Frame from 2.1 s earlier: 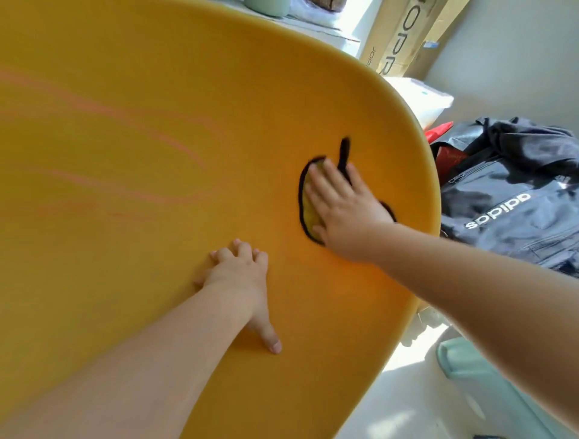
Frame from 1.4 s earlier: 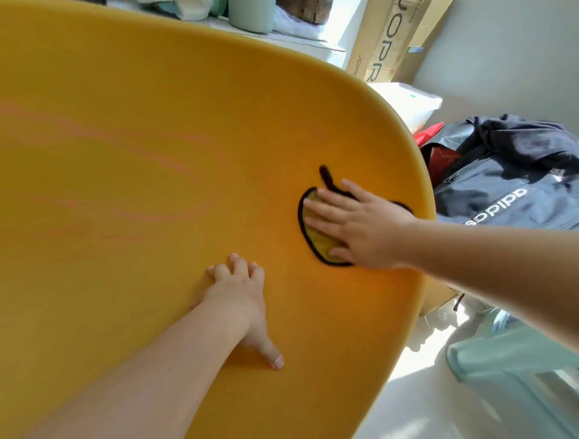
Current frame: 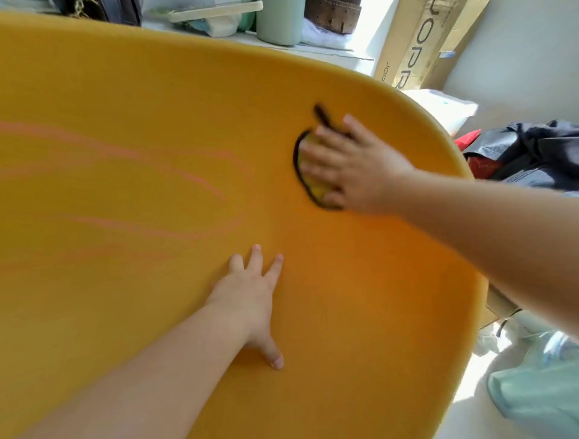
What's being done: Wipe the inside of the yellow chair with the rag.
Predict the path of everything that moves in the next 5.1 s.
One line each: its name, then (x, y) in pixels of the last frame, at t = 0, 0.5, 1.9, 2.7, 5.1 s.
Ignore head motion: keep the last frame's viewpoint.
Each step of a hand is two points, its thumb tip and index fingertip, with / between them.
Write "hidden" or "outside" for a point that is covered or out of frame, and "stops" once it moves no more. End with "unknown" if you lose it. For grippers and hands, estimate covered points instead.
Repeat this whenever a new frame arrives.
yellow rag with black trim: (324, 168) (318, 178) (292, 273) (294, 321) (224, 175)
left hand: (285, 367)/(286, 250) (286, 367)/(285, 250) (280, 362)/(252, 268) outside/(90, 368) outside
right hand: (319, 192)/(299, 154) (311, 201)/(294, 163) (271, 291)/(276, 253) (285, 351)/(272, 304) (190, 198)/(220, 154)

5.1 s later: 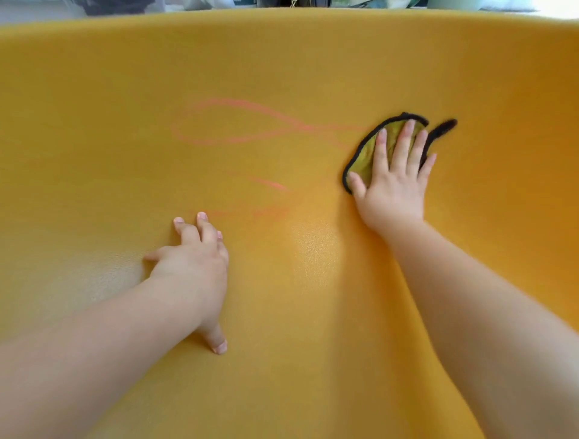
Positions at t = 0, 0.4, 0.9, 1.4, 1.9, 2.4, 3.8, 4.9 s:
yellow rag with black trim: (387, 154) (383, 165) (393, 161) (389, 166) (360, 177) (374, 162) (296, 249) (289, 273)
right hand: (351, 175)/(385, 133) (359, 193)/(371, 148) (366, 196)/(370, 152) (366, 198)/(369, 151) (342, 209)/(349, 162) (345, 189)/(363, 142) (280, 283)/(276, 239) (267, 298)/(265, 256)

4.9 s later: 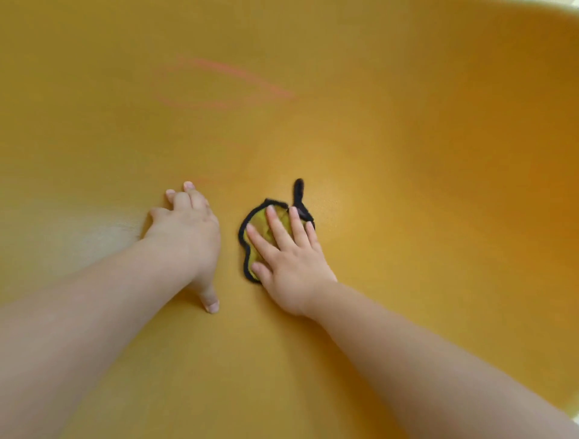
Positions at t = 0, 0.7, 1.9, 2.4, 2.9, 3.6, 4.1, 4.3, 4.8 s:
yellow rag with black trim: (273, 237) (189, 214) (303, 152) (186, 141) (147, 137) (266, 63) (234, 114) (209, 125) (218, 98)
left hand: (228, 310)/(203, 194) (63, 280)/(67, 154) (47, 218)/(88, 100) (63, 187)/(75, 56) (77, 185)/(78, 59) (56, 178)/(79, 60) (52, 177)/(76, 59) (49, 178)/(71, 60) outside
right hand: (253, 260)/(250, 222) (187, 237)/(166, 204) (268, 157)/(309, 133) (179, 180)/(163, 122) (139, 176)/(111, 118) (236, 92)/(249, 38) (228, 149)/(206, 96) (163, 139)/(204, 102) (175, 114)/(206, 69)

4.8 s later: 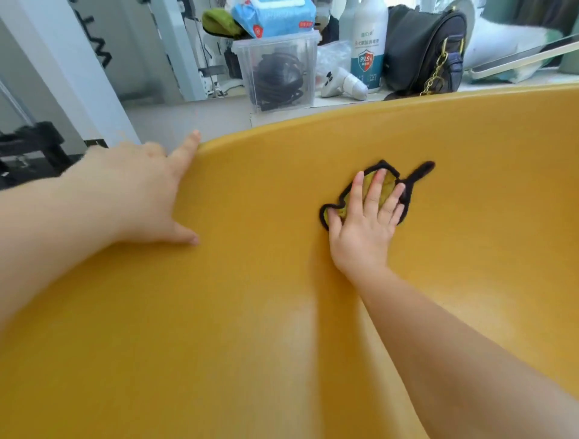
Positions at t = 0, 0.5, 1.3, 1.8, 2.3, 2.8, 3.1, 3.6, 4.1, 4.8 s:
yellow rag with black trim: (371, 195) (349, 125) (238, 294) (271, 307) (378, 314) (536, 280) (513, 435) outside outside outside
left hand: (212, 238)/(199, 116) (196, 262)/(199, 130) (200, 264)/(192, 128) (243, 288)/(226, 177) (284, 379)/(274, 304) (342, 435)/(345, 306) (347, 427)/(337, 308) outside/(341, 319) outside/(382, 351) outside/(461, 402)
right hand: (332, 208)/(363, 173) (316, 141)/(351, 104) (220, 336)/(212, 287) (237, 336)/(246, 287) (346, 338)/(351, 294) (478, 296)/(495, 260) outside/(475, 416) outside outside outside

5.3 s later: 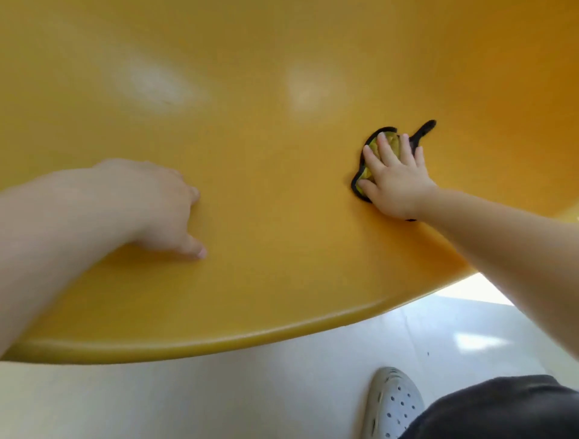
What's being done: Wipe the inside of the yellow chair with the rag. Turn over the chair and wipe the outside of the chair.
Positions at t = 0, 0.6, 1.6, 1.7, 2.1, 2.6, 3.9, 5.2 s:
yellow plastic chair: (253, 118) (253, 118) (280, 27) (284, 21) (274, 4) outside (332, 203) (312, 152)
yellow rag with black trim: (384, 163) (348, 165) (162, 236) (112, 186) outside hidden hidden hidden
left hand: (217, 252)/(195, 194) (177, 249)/(178, 174) outside outside outside unknown
right hand: (357, 180)/(365, 148) (332, 180)/(330, 153) (190, 200)/(150, 193) (153, 159)/(110, 156) outside unknown

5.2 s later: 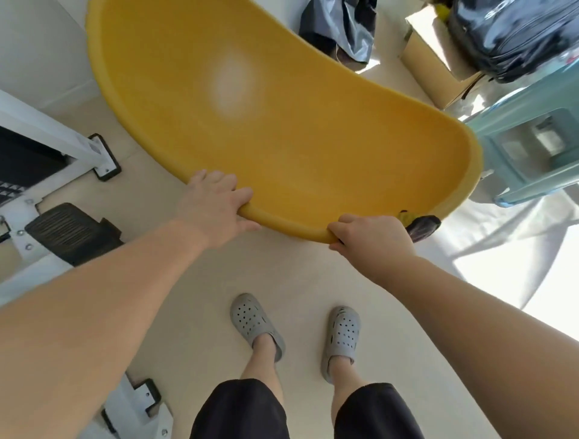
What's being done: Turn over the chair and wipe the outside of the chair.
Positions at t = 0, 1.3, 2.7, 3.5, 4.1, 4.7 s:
yellow plastic chair: (271, 136) (236, 109) (233, 84) stops
yellow rag with black trim: (416, 226) (336, 189) (365, 155) (349, 153) (339, 123) (348, 110)
left hand: (262, 222)/(246, 200) (224, 186)/(216, 179) (319, 149)/(300, 108) (343, 164)/(329, 132) (326, 165)/(316, 132) (306, 161)/(315, 132)
right hand: (328, 238)/(339, 237) (310, 163)/(304, 153) (358, 109)/(368, 111) (352, 136)/(355, 131) (336, 129)/(342, 111) (338, 118)/(349, 96)

